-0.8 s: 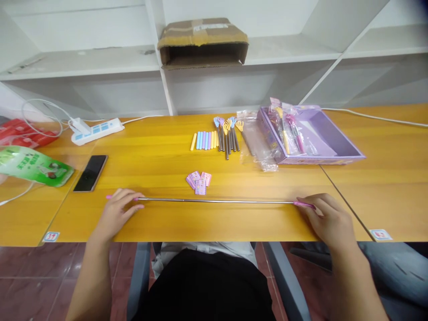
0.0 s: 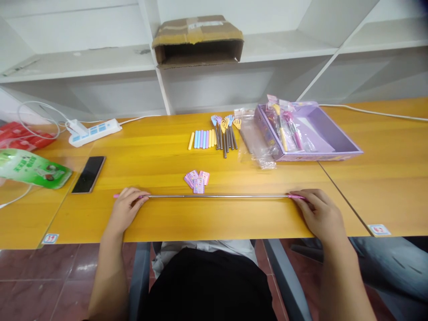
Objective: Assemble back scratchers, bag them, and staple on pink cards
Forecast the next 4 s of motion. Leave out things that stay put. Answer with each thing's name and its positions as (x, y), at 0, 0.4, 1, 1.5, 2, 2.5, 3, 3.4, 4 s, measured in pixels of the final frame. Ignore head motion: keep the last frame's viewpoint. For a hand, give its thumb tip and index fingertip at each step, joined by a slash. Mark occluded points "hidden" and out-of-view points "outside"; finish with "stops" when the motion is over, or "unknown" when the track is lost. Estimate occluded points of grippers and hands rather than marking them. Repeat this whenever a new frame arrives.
pink telescopic back scratcher: (213, 196) (204, 200) (200, 212) (199, 208) (199, 207) (200, 211) (198, 201) (205, 201) (202, 206)
left hand: (147, 197)/(149, 195) (156, 200)/(159, 198) (201, 211)/(203, 209) (198, 211)/(210, 205) (198, 210)/(211, 205) (194, 212)/(208, 205) (143, 202)/(148, 199) (141, 200)/(146, 198) (138, 204)/(145, 201)
right hand: (295, 197)/(290, 194) (281, 204)/(273, 198) (225, 215)/(215, 211) (219, 212)/(214, 211) (218, 213)/(214, 212) (220, 215)/(215, 211) (278, 204)/(269, 199) (291, 202)/(284, 200) (292, 209)/(285, 203)

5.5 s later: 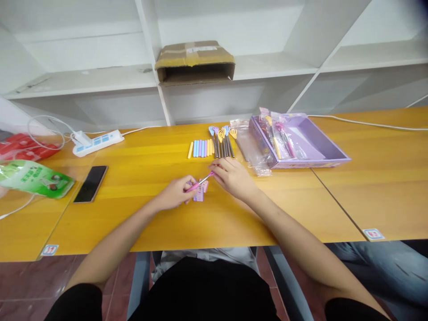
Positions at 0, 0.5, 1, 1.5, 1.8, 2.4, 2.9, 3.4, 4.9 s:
pink telescopic back scratcher: (201, 182) (173, 163) (174, 162) (188, 171) (195, 174) (231, 159) (206, 182) (205, 184) (182, 181)
clear plastic bag: hidden (247, 143) (249, 148) (195, 153) (179, 170) (167, 166) (155, 164) (165, 165) (173, 173)
left hand: (200, 190)/(196, 190) (173, 165)/(174, 169) (176, 168)/(175, 169) (194, 186)/(196, 184) (201, 196)/(197, 201) (187, 180)/(187, 183) (172, 167)/(169, 173) (185, 176)/(185, 178) (198, 192)/(196, 196)
right hand: (214, 174)/(209, 169) (245, 154)/(256, 148) (254, 153)/(254, 147) (214, 175)/(216, 164) (204, 183)/(201, 182) (229, 163)/(223, 166) (209, 188)/(206, 191) (208, 189)/(200, 182) (203, 207)/(200, 193)

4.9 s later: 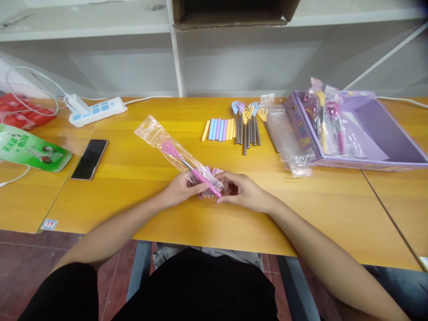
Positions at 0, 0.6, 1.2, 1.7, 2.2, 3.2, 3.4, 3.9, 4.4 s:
pink telescopic back scratcher: (191, 169) (192, 168) (184, 162) (192, 168) (190, 166) (193, 168) (193, 168) (203, 197) (204, 235)
clear plastic bag: (181, 159) (185, 160) (181, 161) (185, 160) (182, 157) (186, 159) (186, 158) (200, 189) (206, 235)
left hand: (211, 186)/(207, 188) (214, 193)/(212, 190) (203, 175)/(200, 179) (213, 190)/(212, 190) (215, 201)/(213, 192) (216, 201)/(216, 200) (215, 200)/(216, 200) (192, 168)/(194, 164) (210, 185)/(206, 189)
right hand: (216, 204)/(212, 185) (213, 207)/(211, 190) (224, 189)/(216, 179) (219, 194)/(217, 194) (216, 191)/(222, 193) (216, 192)/(220, 197) (217, 191)/(219, 196) (219, 231)/(222, 230) (215, 189)/(216, 180)

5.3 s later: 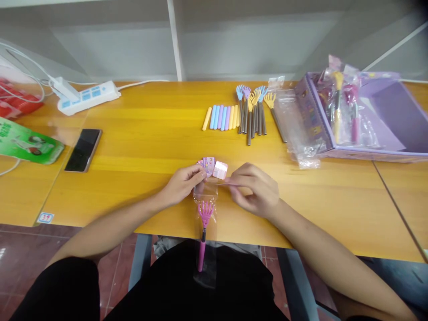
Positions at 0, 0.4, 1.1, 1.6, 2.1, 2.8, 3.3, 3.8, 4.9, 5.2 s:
pink telescopic back scratcher: (204, 235) (207, 234) (209, 235) (210, 235) (209, 235) (210, 234) (212, 234) (211, 233) (211, 234) (210, 227)
clear plastic bag: (205, 232) (209, 232) (211, 231) (211, 231) (211, 231) (212, 230) (213, 230) (213, 230) (213, 231) (212, 224)
pink label card: (224, 183) (227, 171) (220, 178) (219, 179) (219, 185) (220, 185) (221, 188) (219, 188) (219, 188) (211, 179)
left hand: (208, 171)/(204, 183) (215, 184)/(212, 181) (216, 189)/(217, 184) (215, 188)/(215, 186) (214, 188)/(216, 183) (211, 192)/(220, 179) (212, 196)/(226, 184) (211, 197)/(222, 171) (215, 199)/(212, 176) (217, 202)/(214, 171)
right hand: (229, 185)/(223, 180) (228, 177)/(221, 163) (224, 181)/(217, 173) (227, 181)/(219, 172) (229, 180)/(219, 179) (230, 176)/(221, 176) (229, 176)/(221, 176) (231, 176)/(222, 168) (223, 193)/(210, 174) (226, 187)/(212, 163)

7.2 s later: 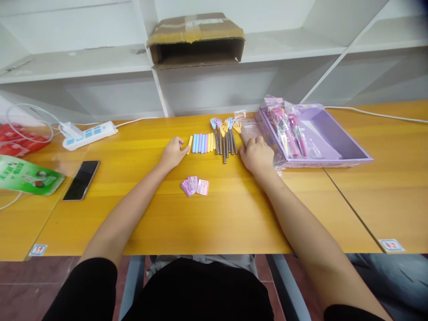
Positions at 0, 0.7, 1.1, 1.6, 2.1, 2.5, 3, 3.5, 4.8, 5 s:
yellow handle sleeve: (190, 144) (176, 174) (169, 177) (181, 189) (181, 189) (181, 191) (182, 192) (184, 194) (186, 199) (186, 200)
metal rod with yellow claw: (241, 138) (259, 125) (227, 176) (225, 181) (224, 184) (224, 183) (224, 184) (218, 186) (214, 193) (214, 193)
left hand: (187, 147)/(183, 145) (175, 181)/(172, 181) (170, 180)/(175, 182) (180, 192)/(189, 188) (178, 192)/(192, 185) (178, 195)/(194, 187) (181, 195)/(192, 190) (183, 198)/(193, 192) (187, 203)/(194, 198) (188, 204)/(195, 198)
right hand: (243, 146)/(249, 145) (233, 145)/(236, 145) (223, 167)/(215, 173) (223, 176)/(220, 182) (221, 176)/(216, 181) (220, 176)/(214, 181) (223, 175)/(213, 181) (224, 175)/(205, 180) (213, 185)/(195, 192) (214, 185)/(194, 192)

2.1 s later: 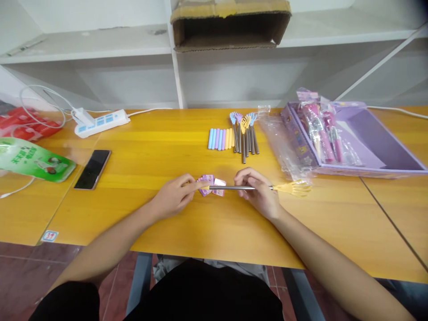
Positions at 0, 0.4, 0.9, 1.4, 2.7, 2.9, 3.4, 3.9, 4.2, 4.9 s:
yellow handle sleeve: (198, 187) (199, 190) (200, 191) (202, 193) (204, 199) (204, 200) (204, 202) (206, 204) (207, 205) (215, 208)
metal rod with yellow claw: (259, 188) (259, 187) (262, 189) (257, 192) (249, 199) (249, 200) (244, 201) (242, 203) (241, 204) (242, 208)
left hand: (193, 190)/(209, 184) (193, 193)/(211, 186) (197, 194)/(209, 189) (199, 197)/(210, 191) (204, 203)/(212, 198) (205, 204)/(213, 199) (207, 206)/(213, 201) (208, 208)/(214, 205) (209, 208)/(216, 204) (214, 213)/(221, 208)
right hand: (247, 177)/(238, 182) (245, 177)/(236, 182) (250, 177)/(236, 181) (253, 177)/(227, 180) (236, 186)/(214, 192) (237, 186)/(213, 192) (232, 188)/(209, 192) (229, 189)/(206, 194) (227, 190)/(204, 193) (223, 197)/(198, 193)

